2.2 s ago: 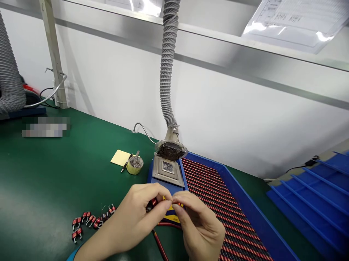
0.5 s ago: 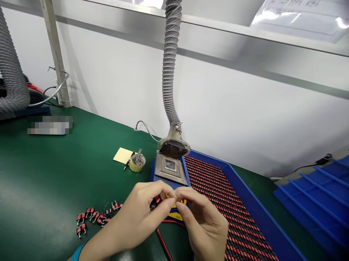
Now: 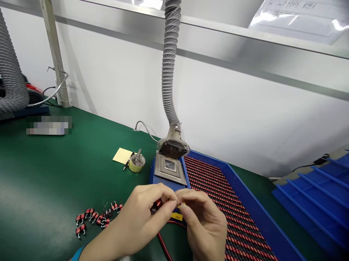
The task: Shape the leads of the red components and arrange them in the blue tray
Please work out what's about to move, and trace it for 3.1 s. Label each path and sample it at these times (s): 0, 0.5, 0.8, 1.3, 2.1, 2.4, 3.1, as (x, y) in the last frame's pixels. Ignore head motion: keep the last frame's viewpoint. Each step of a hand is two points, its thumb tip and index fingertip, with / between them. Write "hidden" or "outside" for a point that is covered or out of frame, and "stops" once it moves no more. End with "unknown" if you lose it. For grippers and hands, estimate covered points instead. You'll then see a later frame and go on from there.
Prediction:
red and black coil component: (156, 206) (163, 208) (157, 204) (158, 191) (152, 194) (153, 196) (161, 195)
left hand: (173, 197)/(177, 210) (174, 200)/(178, 211) (175, 200)/(176, 215) (171, 193)/(176, 186) (160, 175)/(159, 183) (137, 157)/(137, 164) (157, 177)/(158, 180)
right hand: (183, 200)/(180, 205) (189, 194)/(187, 221) (179, 202)/(179, 205) (190, 192)/(186, 203) (158, 194)/(159, 189) (158, 195)/(157, 193) (165, 193)/(163, 189)

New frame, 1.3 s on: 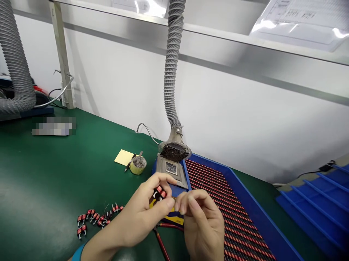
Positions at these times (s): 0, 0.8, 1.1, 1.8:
left hand: (173, 195)/(178, 188) (162, 177)/(161, 185) (140, 158)/(140, 165) (159, 179)/(160, 182)
right hand: (192, 195)/(188, 205) (160, 196)/(161, 191) (160, 196)/(159, 195) (167, 194)/(165, 190)

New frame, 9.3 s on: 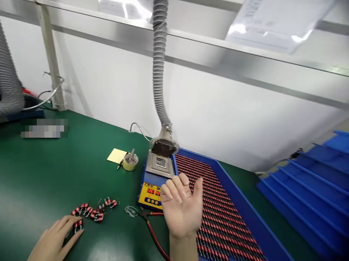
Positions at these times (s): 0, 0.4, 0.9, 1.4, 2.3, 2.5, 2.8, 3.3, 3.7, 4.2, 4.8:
red and black coil component: (78, 225) (106, 212) (162, 185) (150, 179) (156, 191) (156, 192) (153, 190) (150, 187) (146, 183) stops
right hand: (199, 175)/(188, 187) (200, 179)/(186, 199) (176, 178)/(171, 182) (152, 181)/(156, 180) (166, 187)/(160, 190) (169, 179)/(168, 188) (171, 185)/(162, 183) (161, 182)/(157, 188) (159, 180)/(156, 183) stops

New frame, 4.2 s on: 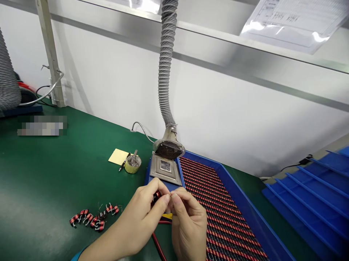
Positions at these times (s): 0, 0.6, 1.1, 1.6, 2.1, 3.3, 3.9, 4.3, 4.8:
red and black coil component: (156, 196) (155, 196) (154, 197) (154, 198) (152, 200) (157, 208) stops
left hand: (168, 192)/(169, 206) (166, 188)/(166, 202) (171, 195)/(171, 208) (172, 195)/(173, 207) (169, 194)/(170, 206) (171, 202)/(176, 212) (172, 204)/(176, 214) (171, 203)/(175, 214) (170, 202)/(175, 212)
right hand: (172, 192)/(168, 198) (173, 192)/(168, 199) (173, 196)/(171, 200) (173, 196)/(172, 203) (175, 207)/(173, 200) (180, 208)/(177, 206) (179, 206)/(173, 210) (180, 209)/(178, 207) (180, 207)/(180, 204)

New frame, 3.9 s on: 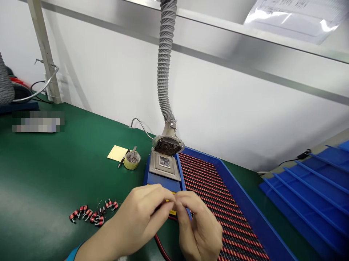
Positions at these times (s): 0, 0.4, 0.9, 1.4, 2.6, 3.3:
red and black coil component: (155, 205) (154, 206) (153, 205) hidden (157, 209) (156, 187)
left hand: (170, 201)/(175, 210) (169, 199)/(174, 210) (169, 198)/(174, 209) (171, 202)/(175, 216) (172, 202)/(174, 216) (168, 192)/(172, 175)
right hand: (177, 202)/(172, 206) (179, 205)/(177, 203) (179, 203)/(179, 201) (185, 198)/(181, 220) (187, 203)/(181, 216) (179, 194)/(176, 201)

